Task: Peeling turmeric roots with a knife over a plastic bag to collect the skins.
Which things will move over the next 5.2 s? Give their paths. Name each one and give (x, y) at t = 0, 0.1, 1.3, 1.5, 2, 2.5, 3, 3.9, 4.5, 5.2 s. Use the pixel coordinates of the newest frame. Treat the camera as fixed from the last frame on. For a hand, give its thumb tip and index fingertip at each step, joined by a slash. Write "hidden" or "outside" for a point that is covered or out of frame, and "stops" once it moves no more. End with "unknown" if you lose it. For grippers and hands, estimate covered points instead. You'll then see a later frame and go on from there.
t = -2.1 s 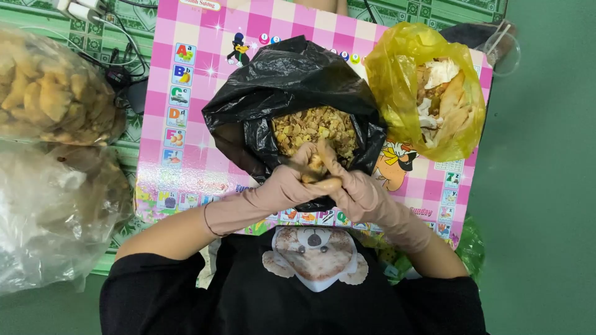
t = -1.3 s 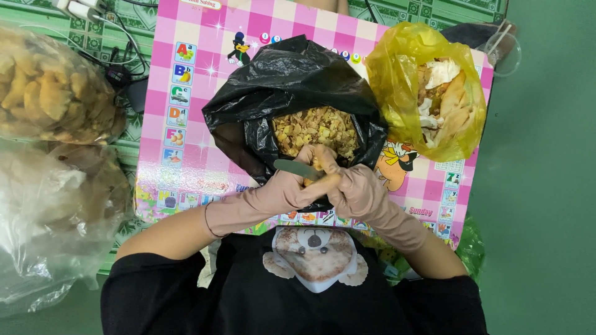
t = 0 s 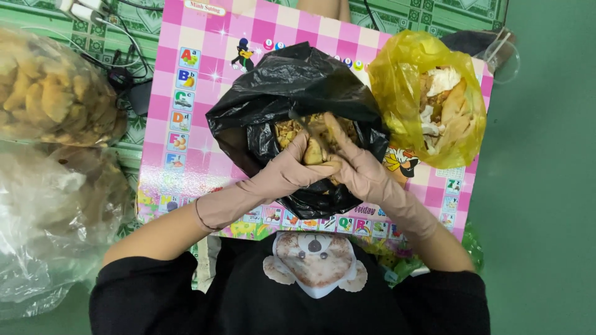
paring knife with orange handle: (318, 138) (316, 161) (320, 140) (317, 167) (314, 175) (326, 158) (325, 168) (308, 172) (308, 168) (329, 149)
turmeric root: (313, 152) (315, 155) (308, 163) (307, 169) (313, 170) (311, 172) (304, 169) (314, 167) (313, 166) (310, 161)
left hand: (333, 171)/(329, 143) (332, 174)/(327, 164) (328, 183)/(315, 153) (331, 190)/(326, 172) (322, 185)/(321, 166) (328, 197)/(318, 167) (330, 200)/(322, 163) (332, 186)/(331, 166) (323, 180)/(328, 156) (338, 178)/(327, 150)
right hand: (329, 161)/(324, 122) (337, 185)/(334, 133) (336, 164)/(328, 133) (332, 183)/(332, 140) (331, 191)/(323, 150) (347, 165)/(321, 136) (334, 182)/(332, 133) (324, 185)/(322, 152) (328, 180)/(320, 150) (344, 145)/(325, 127)

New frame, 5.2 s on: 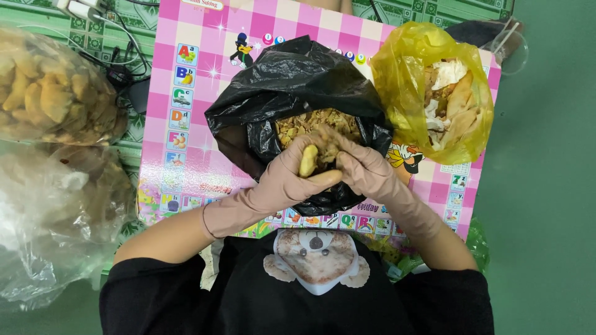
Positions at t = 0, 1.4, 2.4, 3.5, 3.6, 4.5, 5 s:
paring knife with orange handle: (329, 148) (315, 188) (310, 179) (313, 186) (313, 191) stops
turmeric root: (309, 160) (315, 170) (315, 173) (314, 168) (314, 172) (316, 181) (317, 181)
left hand: (338, 178)/(326, 150) (330, 210)/(334, 140) (324, 188)/(335, 148) (331, 204)/(338, 135) (330, 207)/(340, 138) (325, 213)/(338, 147) (327, 209)/(336, 153)
right hand: (344, 144)/(324, 125) (338, 196)/(325, 173) (338, 192)/(329, 159) (332, 203)/(333, 147) (332, 203)/(333, 148) (331, 211)/(321, 162) (337, 202)/(321, 154)

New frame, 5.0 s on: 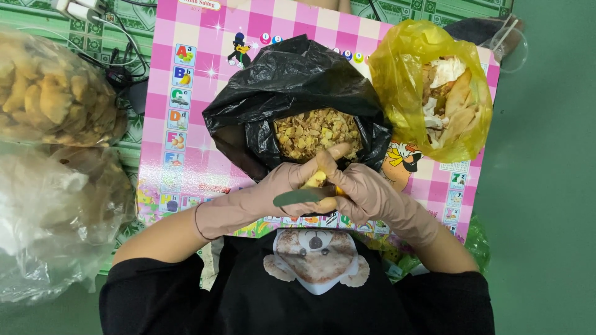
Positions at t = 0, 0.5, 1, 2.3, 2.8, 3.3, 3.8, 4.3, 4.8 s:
paring knife with orange handle: (310, 195) (306, 182) (311, 157) (325, 136) (323, 162) (338, 157) (314, 182) (312, 184) (311, 178)
turmeric root: (316, 181) (313, 176) (312, 168) (307, 160) (311, 160) (316, 157) (318, 166) stops
left hand: (326, 209)/(334, 152) (328, 196)/(332, 158) (334, 179)/(329, 159) (328, 181)/(323, 144) (320, 183)/(324, 132) (320, 170)/(324, 146) (323, 192)/(326, 147) (332, 205)/(325, 152) (327, 191)/(328, 150)
right hand: (336, 202)/(320, 154) (321, 188)/(318, 150) (332, 174)/(326, 138) (340, 162)/(334, 130) (339, 178)/(332, 129) (344, 177)/(340, 126) (335, 193)/(329, 143) (332, 194)/(329, 145) (328, 199)/(325, 138)

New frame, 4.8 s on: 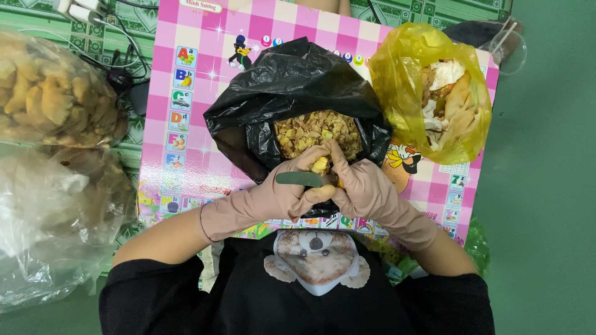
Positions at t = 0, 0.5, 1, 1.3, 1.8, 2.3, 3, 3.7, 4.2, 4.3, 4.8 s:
paring knife with orange handle: (311, 179) (307, 163) (312, 174) (309, 176) (304, 173) (324, 158) (334, 167) (312, 180) stops
turmeric root: (320, 167) (318, 158) (316, 158) (318, 160) (320, 163) (312, 159) (310, 160) (310, 164) stops
left hand: (327, 191)/(328, 150) (326, 185)/(324, 142) (328, 193)/(332, 151) (325, 187)/(333, 154) (323, 189)/(332, 151) (333, 192)/(329, 150) (336, 201)/(319, 137) (332, 197)/(314, 145) (332, 198)/(314, 147) stops
right hand: (328, 199)/(326, 139) (335, 169)/(325, 130) (337, 187)/(327, 132) (333, 188)/(329, 137) (331, 186)/(328, 137) (343, 174)/(337, 125) (337, 192)/(340, 131) (324, 196)/(329, 141) stops

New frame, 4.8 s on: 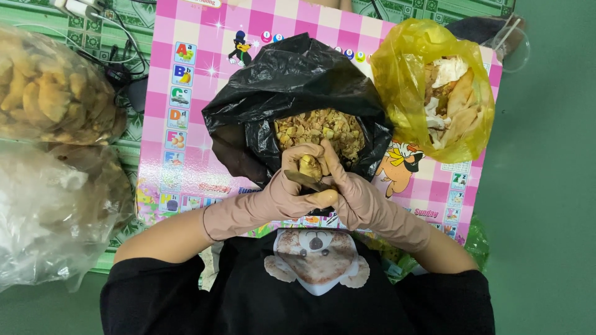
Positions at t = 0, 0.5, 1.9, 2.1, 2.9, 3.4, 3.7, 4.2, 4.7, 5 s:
paring knife with orange handle: (314, 183) (309, 183) (333, 152) (336, 151) (310, 174) (308, 148) (319, 165) (314, 179) (307, 164) (304, 159)
left hand: (331, 196)/(315, 151) (327, 190)/(315, 155) (328, 201)/(327, 141) (326, 205)/(326, 143) (330, 190)/(326, 152) (318, 171)/(322, 159) (333, 186)/(328, 167) (321, 191)/(329, 168) (322, 175)/(320, 170) (314, 170)/(319, 156)
right hand: (326, 195)/(327, 143) (320, 199)/(327, 147) (350, 142)/(338, 135) (341, 170)/(334, 126) (335, 185)/(322, 142) (333, 166)/(321, 132) (340, 180)/(328, 127) (344, 186)/(325, 140) (328, 177)/(318, 141) (333, 165)/(317, 139)

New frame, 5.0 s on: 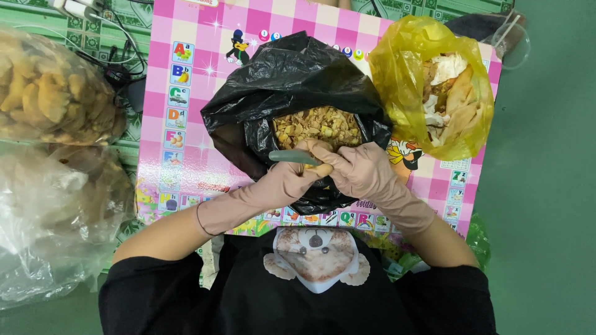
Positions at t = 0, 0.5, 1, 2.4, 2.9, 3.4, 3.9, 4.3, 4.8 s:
paring knife with orange handle: (303, 157) (325, 125) (313, 167) (320, 151) (304, 148) (318, 149) (302, 158) (313, 134) (303, 161)
turmeric root: (311, 164) (308, 153) (315, 158) (304, 148) (305, 159) (306, 159) (307, 168) (310, 158) (313, 156)
left hand: (312, 169)/(318, 154) (325, 173)/(322, 144) (331, 190)/(324, 160) (319, 168)/(315, 160) (317, 165)/(315, 171) (321, 175)/(320, 155) (324, 174)/(324, 174) (325, 172)/(323, 163) (313, 175)/(322, 155)
right hand: (332, 163)/(315, 137) (344, 152)/(334, 119) (333, 176)/(319, 134) (337, 167)/(337, 118) (329, 161)/(315, 129) (332, 168)/(329, 126) (326, 164)/(316, 142) (335, 159)/(323, 132) (333, 174)/(320, 139)

